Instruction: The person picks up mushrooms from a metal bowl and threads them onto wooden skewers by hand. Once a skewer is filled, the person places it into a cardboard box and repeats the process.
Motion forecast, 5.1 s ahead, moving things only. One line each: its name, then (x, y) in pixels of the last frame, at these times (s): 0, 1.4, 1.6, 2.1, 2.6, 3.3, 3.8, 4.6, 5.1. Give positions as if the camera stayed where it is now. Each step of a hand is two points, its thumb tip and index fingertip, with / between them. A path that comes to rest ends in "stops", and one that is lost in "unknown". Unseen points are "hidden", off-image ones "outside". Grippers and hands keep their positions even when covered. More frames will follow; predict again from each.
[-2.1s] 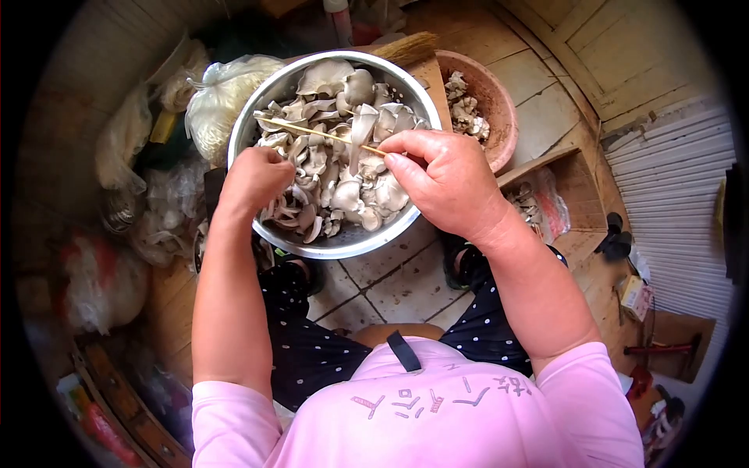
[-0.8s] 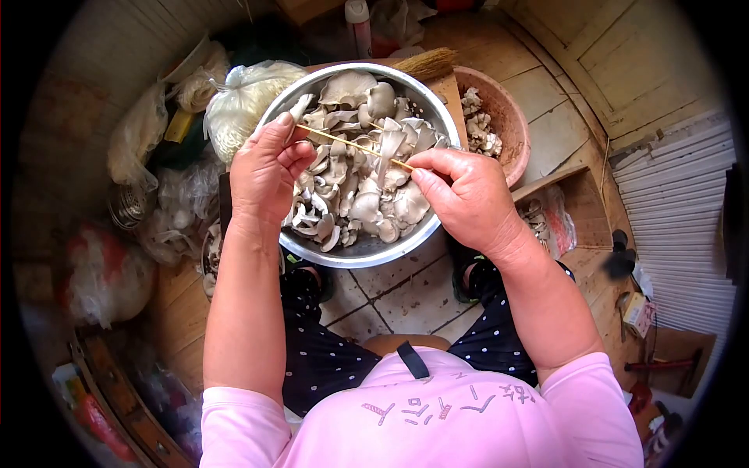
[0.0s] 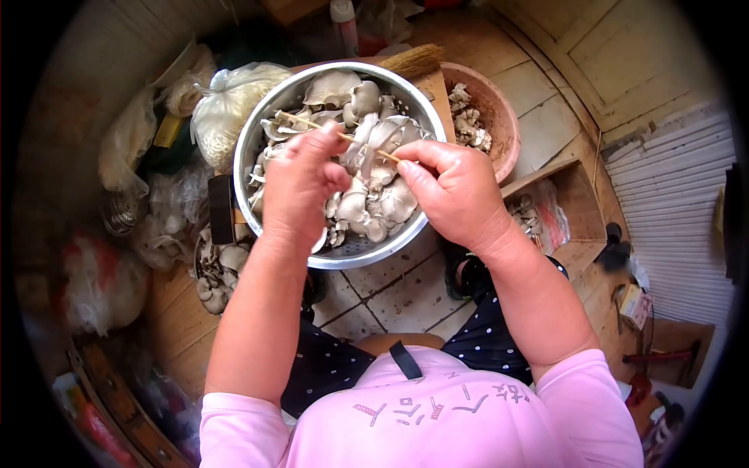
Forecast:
wooden skewer with mushrooms: (345, 137) (343, 138) (349, 132) (347, 138) (349, 142) (354, 131) (333, 149) (330, 152) (327, 157)
pale oyster mushroom strip: (359, 135) (362, 139) (367, 135) (369, 138) (370, 141) (372, 136) (351, 151) (345, 153) (344, 157)
long gray oyster mushroom strip: hidden (284, 124) (294, 116) (280, 113) (306, 122) (353, 128) (333, 145) (326, 147) (326, 153)
white oyster mushroom piece: hidden hidden hidden hidden hidden hidden (273, 193) (282, 135) (259, 129)
left hand: (324, 124)/(336, 134) (272, 116)/(283, 108) (275, 115)/(287, 103) (268, 115)/(269, 105) (302, 125)/(297, 115) (280, 139)/(276, 136) (262, 197)/(261, 191) (271, 146)/(286, 142) (244, 135)/(263, 137)
right hand: (407, 166)/(402, 158) (409, 169)/(402, 162) (412, 164)/(406, 157) (415, 167)/(410, 159) (413, 172)/(408, 163) (417, 164)/(410, 153) (399, 175)/(393, 166) (391, 179)/(387, 169) (392, 182)/(387, 174)

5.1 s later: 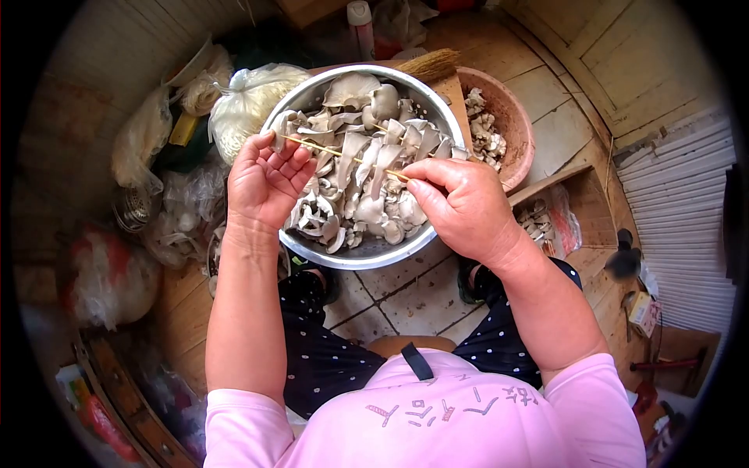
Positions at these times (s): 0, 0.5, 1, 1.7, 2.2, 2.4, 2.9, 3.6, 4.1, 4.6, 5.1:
wooden skewer with mushrooms: (351, 158) (351, 157) (352, 159) (356, 143) (353, 150) (357, 148) (356, 158) (353, 154) (354, 155) (360, 149) (414, 139)
white oyster mushroom piece: (281, 129) (287, 130) (321, 140) (340, 131) (336, 138) (340, 136) (341, 146) (336, 144) (338, 143) (342, 139) hidden
dark gray oyster mushroom piece: hidden hidden hidden hidden hidden hidden (288, 145) (282, 130) (294, 132) (318, 137) (381, 127)
left hand: (266, 135)/(285, 137) (274, 134)/(286, 139) (316, 145)/(322, 149) (304, 177)/(302, 176) (326, 204)/(332, 200) (321, 195)/(326, 191) (312, 154)/(298, 151) (269, 133)/(275, 132) (279, 133)/(284, 129) (301, 136)/(307, 133) (292, 132)/(296, 126)
right hand: (414, 184)/(409, 177) (416, 186)/(410, 177) (418, 188)/(410, 177) (424, 175)/(418, 164) (419, 181)/(412, 170) (425, 179)/(419, 168) (420, 184)/(413, 176) (416, 183)/(411, 175) (417, 184)/(411, 173) (423, 177)/(417, 165) (469, 163)/(464, 154)

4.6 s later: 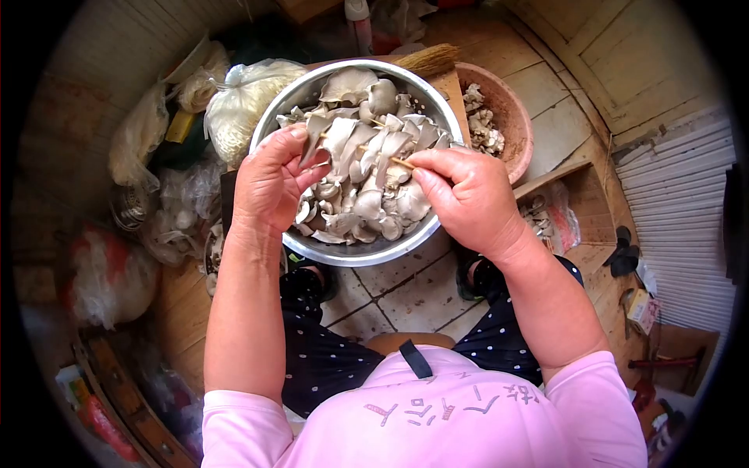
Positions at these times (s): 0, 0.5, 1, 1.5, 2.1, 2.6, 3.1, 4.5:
wooden skewer with mushrooms: (357, 144) (412, 133) (418, 138) (419, 137) (423, 137) (424, 141) stops
dark gray oyster mushroom piece: (315, 132) (379, 122) (390, 129) (392, 129) (394, 129) (394, 131) (395, 130) hidden
wedge-shaped oyster mushroom piece: hidden hidden hidden hidden hidden hidden (277, 179) (388, 121)
left hand: (297, 131)/(303, 128) (288, 127)/(292, 121) (308, 131)/(310, 124) (319, 134)/(319, 126) (335, 141)/(335, 133) (324, 140)/(324, 134) (278, 181)/(274, 172) (372, 135)/(372, 123)
right hand: (421, 172)/(415, 160) (468, 158)/(463, 149) (467, 165)/(463, 161) (476, 169)/(480, 164) (481, 165)/(473, 160) (483, 172)/(475, 166) (480, 170)/(483, 153) (463, 189)/(465, 182)

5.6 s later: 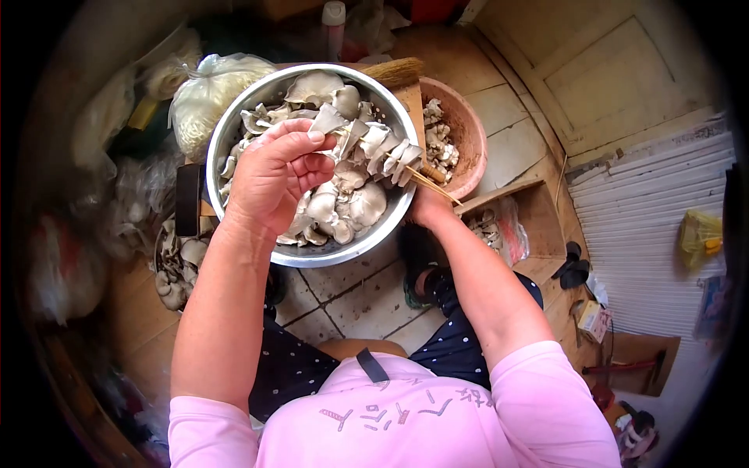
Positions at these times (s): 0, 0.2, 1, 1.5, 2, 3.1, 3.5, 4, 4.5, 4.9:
wedge-shaped oyster mushroom piece: (326, 122) (320, 116) (311, 146) (399, 299) (406, 302) (194, 109) (203, 104) (303, 133) (320, 135) (326, 137)
bundle of wooden skewers: hidden hidden (409, 274) (414, 308) (372, 325) (325, 109) (337, 112) (346, 106) (354, 93) (358, 98)
thin pale wooden skewer: hidden hidden hidden hidden hidden (257, 145) (267, 149) (279, 135) (301, 126) (305, 129)
left hand: (314, 132)/(313, 125) (305, 125)/(308, 119) (299, 156)/(303, 148) (385, 312)/(389, 294) (399, 321)/(396, 297) (174, 126)/(188, 119) (186, 124)/(193, 119) (285, 144)/(285, 141) (278, 156)/(282, 148) (305, 171)/(304, 164)
right hand: (405, 201)/(414, 181) (409, 201)/(415, 181) (412, 298)/(403, 299) (427, 358)/(413, 359) (387, 342)/(373, 338) (329, 183)/(317, 173) (334, 185)/(322, 171) (341, 178)/(330, 164) (352, 167)/(340, 153) unknown

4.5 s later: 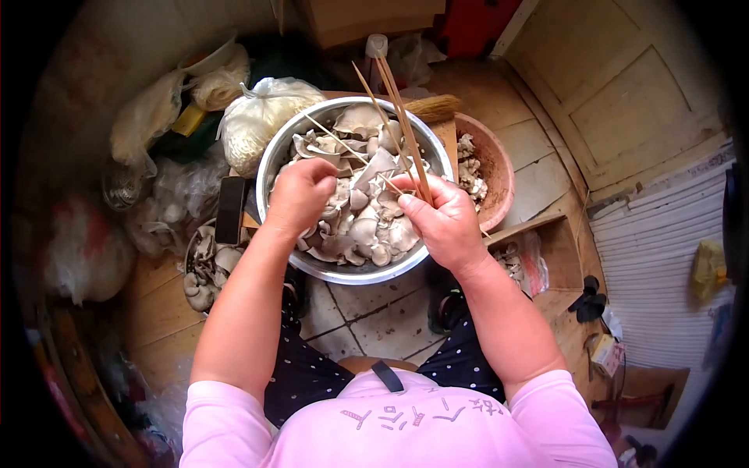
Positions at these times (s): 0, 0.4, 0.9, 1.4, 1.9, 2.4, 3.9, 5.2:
wedge-shaped oyster mushroom piece: (377, 168) (381, 170) (387, 173) (372, 185) (373, 189) (381, 184) (383, 178) (378, 191)
bundle of wooden skewers: (407, 135) (410, 139) (414, 145) (394, 159) (385, 171) (392, 167) (398, 158) (388, 173)
thin pale wooden skewer: (360, 159) (364, 162) (367, 166) (345, 175) (350, 179) (357, 175) (360, 165) (350, 177)
rounded white oyster mushroom piece: hidden hidden (332, 138) (284, 128) (305, 134) (363, 163) (367, 161) (360, 174)
left hand: (330, 181)/(334, 174) (351, 196)/(350, 190) (325, 144)/(321, 144) (271, 131)/(275, 128) (291, 136)/(289, 134) (358, 168)/(347, 159) (307, 204)/(300, 195) (290, 147)/(288, 139)

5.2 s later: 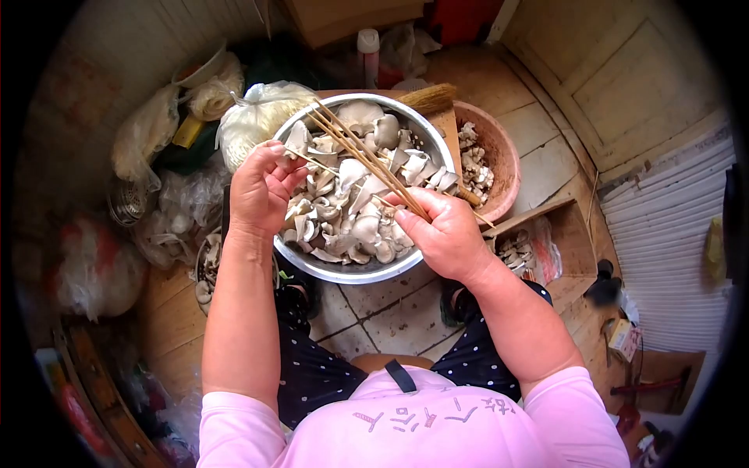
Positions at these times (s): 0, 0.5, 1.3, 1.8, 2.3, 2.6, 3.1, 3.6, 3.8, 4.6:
wedge-shaped oyster mushroom piece: (371, 188) (372, 190) (372, 191) (400, 164) (392, 173) (391, 176) (382, 188) stops
bundle of wooden skewers: (380, 170) (379, 170) (384, 172) (424, 135) (411, 147) (409, 151) (399, 160) stops
thin pale wooden skewer: (342, 177) (343, 180) (347, 179) (379, 152) (369, 163) (368, 167) (349, 179) stops
rounded white oyster mushroom piece: (351, 173) (351, 177) (356, 177) (386, 148) (376, 158) (375, 162) (363, 175) stops
ragged pale oyster mushroom piece: (295, 140) (283, 141) (339, 161) (370, 130) (359, 142) (358, 146) (344, 159) (343, 162) (346, 161) (350, 160)
small gray oyster mushroom piece: hidden hidden hidden hidden hidden hidden (294, 151) (290, 143) (292, 141) (332, 157)
left hand: (281, 152)/(278, 144) (269, 146)/(267, 141) (323, 163)/(319, 155) (322, 160)/(320, 161) (340, 243)/(338, 231) (335, 241)/(332, 234) (280, 138)/(289, 143) (276, 142)/(279, 139) (279, 143)/(280, 139) (324, 155)/(318, 148)
right hand: (399, 214)/(389, 203) (398, 217)/(389, 204) (401, 215)/(392, 202) (424, 194)/(414, 180) (421, 200)/(409, 187) (419, 203)/(407, 187) (413, 214)/(400, 203) stops

